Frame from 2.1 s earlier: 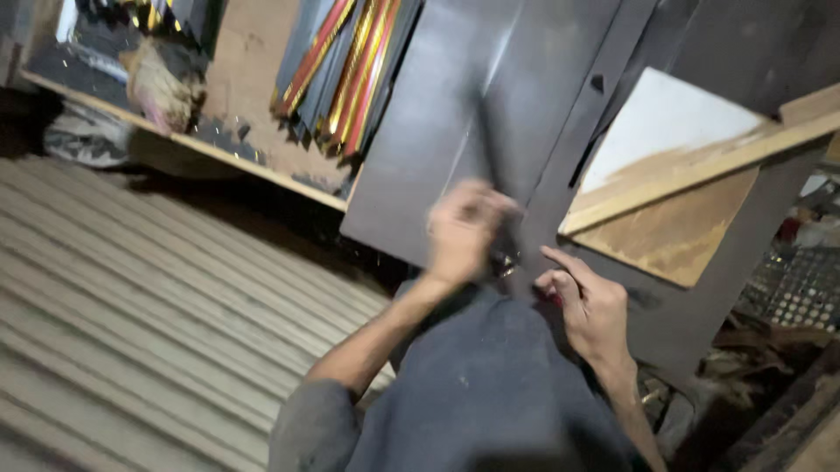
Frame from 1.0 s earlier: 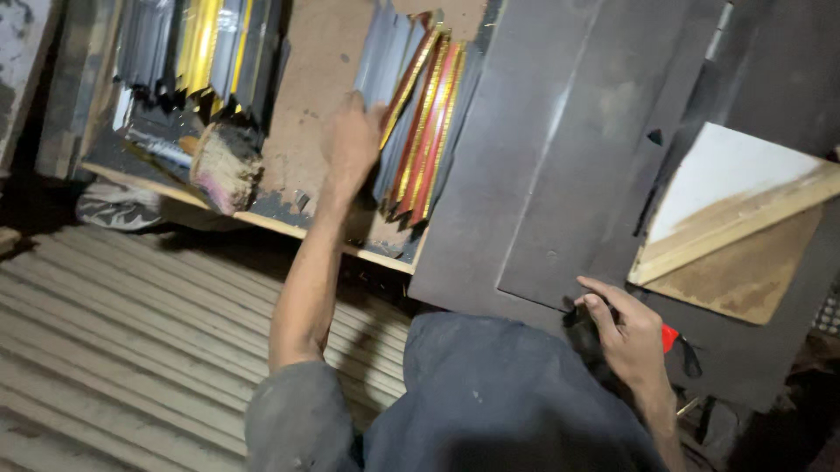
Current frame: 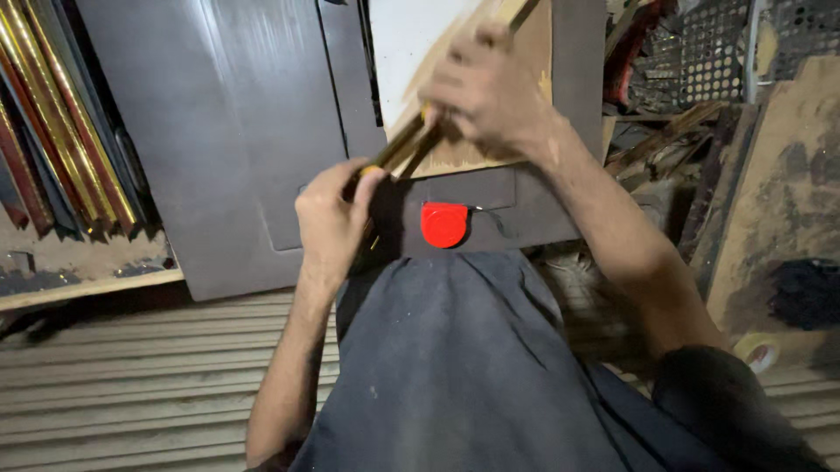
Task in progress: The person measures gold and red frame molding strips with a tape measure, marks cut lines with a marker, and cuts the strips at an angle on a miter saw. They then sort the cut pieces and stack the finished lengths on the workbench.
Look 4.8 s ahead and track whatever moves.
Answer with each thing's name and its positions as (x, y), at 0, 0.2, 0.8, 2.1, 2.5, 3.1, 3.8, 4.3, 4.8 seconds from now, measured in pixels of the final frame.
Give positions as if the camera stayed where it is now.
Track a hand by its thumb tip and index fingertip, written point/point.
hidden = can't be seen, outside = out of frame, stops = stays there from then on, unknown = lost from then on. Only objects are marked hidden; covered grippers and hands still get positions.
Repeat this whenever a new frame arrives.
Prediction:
red tape measure: (444, 224) (444, 224) (444, 224) (444, 224) (444, 224) (403, 259) (405, 279) (408, 294) (441, 280)
gold and red molding strip: (440, 102) (413, 97) (415, 102) outside (375, 106) (366, 176) (355, 260) (305, 270) (177, 283)
wooden miter jig with diagonal fence: (466, 79) (466, 79) (466, 79) outside (433, 77) stops
left hand: (378, 172)/(365, 161) (378, 150)/(373, 139) (367, 164)/(373, 148) (215, 174)/(206, 160) unknown
right hand: (430, 110)/(434, 99) (441, 61)/(440, 40) (437, 128)/(414, 101) outside (412, 97)/(398, 89) (410, 277)/(393, 259) (391, 310)/(403, 237) (403, 306)/(392, 270) (404, 286)/(402, 266)

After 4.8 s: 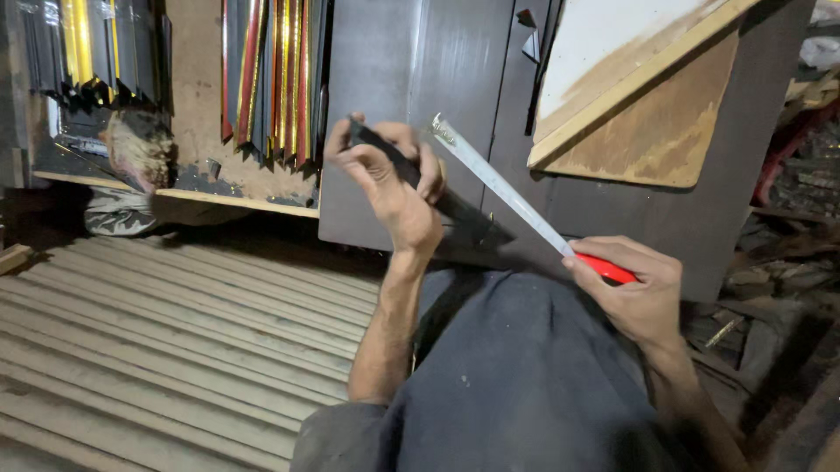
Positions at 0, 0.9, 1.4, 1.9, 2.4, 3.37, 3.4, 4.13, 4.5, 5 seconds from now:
red tape measure: (604, 269) (577, 283) (666, 289) (657, 289) (630, 301) (564, 243) stops
gold and red molding strip: (413, 177) (450, 188) (384, 200) (376, 208) (364, 189) (579, 73) (576, 74) (580, 17) (583, 40) (490, 139)
wooden miter jig with diagonal fence: (640, 84) (640, 84) (640, 84) (640, 84) (640, 84) (640, 84) (640, 84) (645, 22) (653, 24) (661, 44)
left hand: (358, 156)/(376, 128) (346, 173)/(327, 137) (219, 193)/(270, 173) (234, 186)/(273, 178) (262, 159)/(307, 147) (511, 97)/(502, 94) (515, 103)/(507, 98) (436, 99)/(437, 94) (438, 120)/(439, 114) (478, 136)/(470, 111)
right hand: (567, 262)/(572, 242) (543, 259)/(556, 244) (626, 248)/(645, 241) (626, 239)/(646, 237) (600, 260)/(625, 255) (609, 70)/(604, 59) (610, 64)/(609, 56) (619, 30)/(604, 6) (610, 48)/(601, 13) (565, 174)/(555, 158)

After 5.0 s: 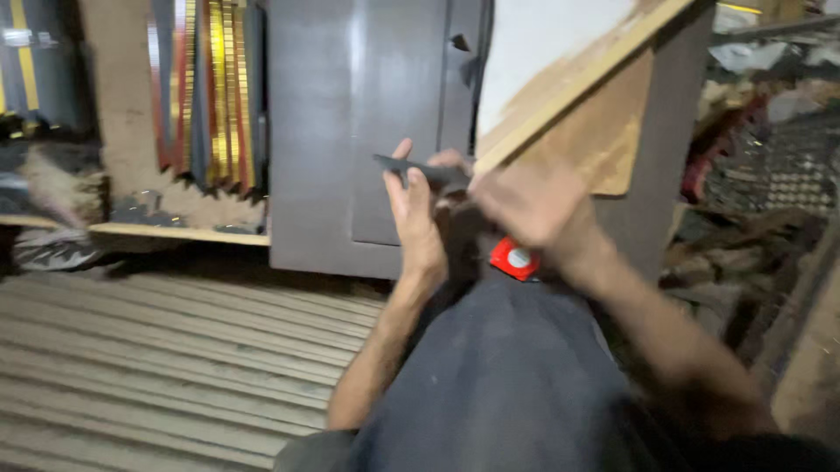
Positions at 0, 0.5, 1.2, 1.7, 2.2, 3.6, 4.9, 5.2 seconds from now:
red tape measure: (514, 258) (519, 250) (546, 254) (550, 278) (529, 277) (613, 271) hidden (532, 228)
gold and red molding strip: (427, 170) (418, 178) (395, 206) (398, 176) (400, 191) (344, 207) (350, 185) (445, 151)
left hand: (414, 171)/(407, 144) (430, 177)/(427, 169) (429, 175)/(426, 184) (292, 158)/(319, 134) (324, 182)/(322, 143) (301, 188)/(273, 180) (275, 167)/(287, 146) (419, 126)/(427, 121)
right hand: (496, 204)/(484, 190) (512, 255)/(499, 235) (521, 254)/(528, 226) (515, 260)/(522, 244) (493, 257)/(500, 241) (565, 243)/(578, 231) (486, 246)/(498, 220) (501, 170)/(498, 155)

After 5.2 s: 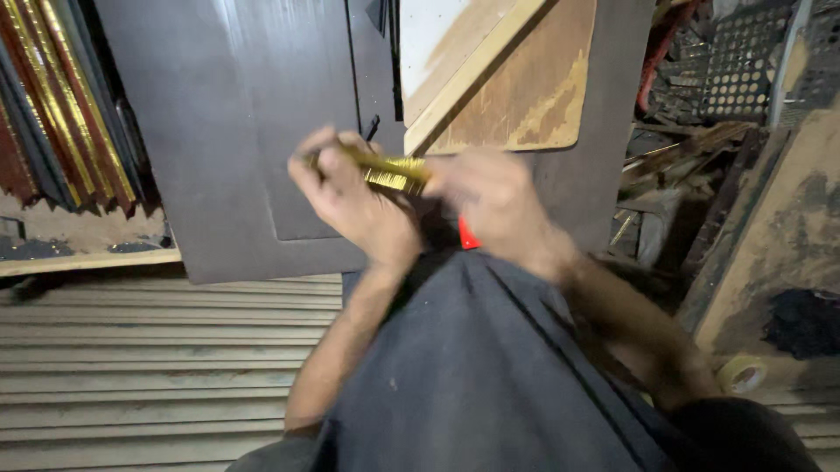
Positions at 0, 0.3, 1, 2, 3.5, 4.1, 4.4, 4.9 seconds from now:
red tape measure: (469, 233) (469, 233) (469, 233) (469, 233) (466, 262) (502, 298) (492, 313) (481, 316)
gold and red molding strip: (374, 168) (444, 68) (451, 44) (433, 20) (413, 244) (260, 268) (303, 287) (300, 285)
wooden miter jig with diagonal fence: (496, 63) (496, 63) (497, 55) (499, 21) (494, 150) stops
left hand: (337, 151)/(347, 135) (395, 119)/(387, 109) (375, 125)/(369, 114) (322, 157)/(313, 147) (451, 261)/(431, 249) (203, 279)/(194, 235) (164, 303)/(200, 269) (167, 297)/(192, 265)
right hand: (443, 178)/(437, 161) (466, 54)/(462, 45) (462, 80)/(443, 54) (466, 62)/(437, 38) (455, 257)/(455, 256) (462, 286)/(464, 268) (448, 296)/(454, 286) (437, 306)/(440, 288)

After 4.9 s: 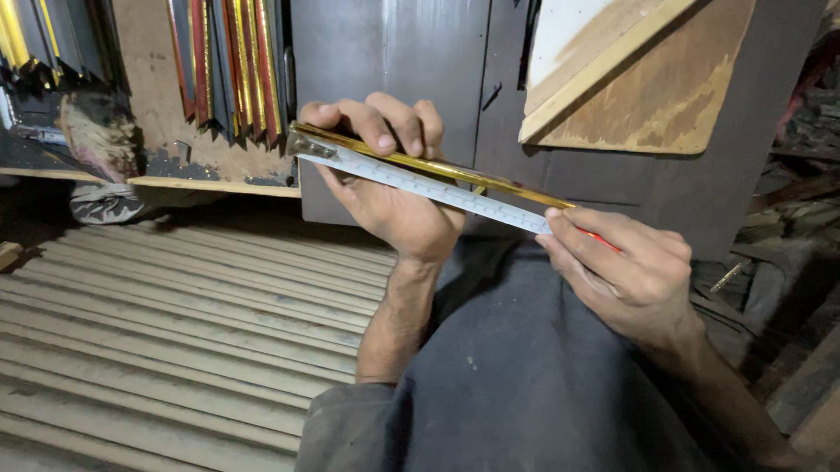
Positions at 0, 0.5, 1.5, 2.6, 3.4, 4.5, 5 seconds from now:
red tape measure: (597, 241) (616, 261) (655, 255) (653, 276) (645, 282) (604, 273) (546, 202)
gold and red molding strip: (430, 167) (411, 177) (333, 185) (332, 205) (325, 202) (337, 184) (445, 142)
left hand: (324, 148)/(349, 123) (324, 157)/(247, 150) (192, 198)/(231, 164) (208, 211)/(241, 175) (190, 199)/(232, 172) (244, 142)/(241, 121) (358, 145)/(373, 123)
right hand: (543, 238)/(553, 215) (562, 250)/(571, 235) (592, 245)/(604, 222) (620, 251)/(631, 233) (622, 252)/(627, 240) (569, 271)/(579, 226) (539, 178)/(556, 149)

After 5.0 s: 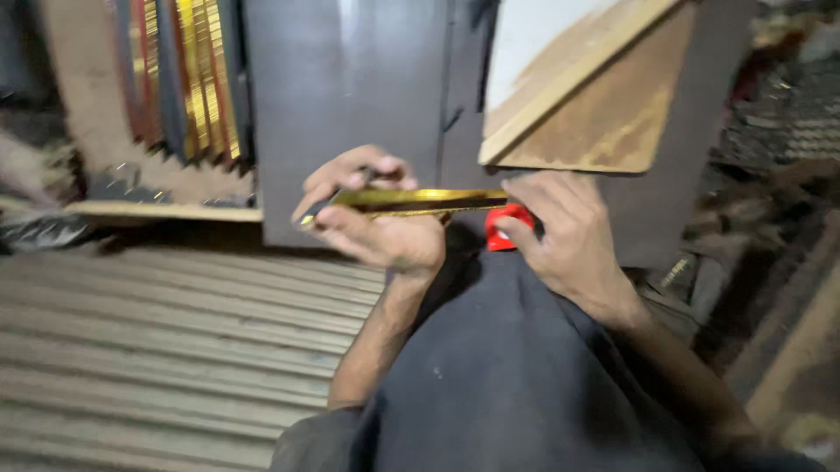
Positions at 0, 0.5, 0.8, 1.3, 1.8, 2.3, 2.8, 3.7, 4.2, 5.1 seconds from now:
gold and red molding strip: (407, 201) (561, 67) (558, 57) (554, 45) (579, 14) (547, 37) (543, 25) (543, 21) stops
metal C-clamp: hidden hidden hidden hidden hidden hidden (196, 81) (159, 90) (275, 128) (288, 121)
pile of gold and red molding strips: (181, 79) (181, 79) (181, 79) (181, 79) (181, 79) (181, 79) (112, 61) (43, 29) (43, 29) outside
left hand: (322, 209)/(336, 183) (477, 118)/(466, 110) (488, 122)/(481, 118) (435, 126)/(435, 114) (280, 165)/(265, 154) (245, 131)/(142, 80) (160, 69)/(117, 32) (108, 99)/(108, 89) (237, 147)/(211, 144) (242, 88)/(201, 58)
right hand: (498, 223)/(512, 195) (561, 61)/(563, 56) (544, 115)/(539, 70) (564, 81)/(553, 46) (577, 65)/(555, 35) (547, 75)/(521, 38) (541, 61)/(519, 27) (528, 61)/(520, 23) (544, 63)/(532, 29) (532, 71)/(519, 18)

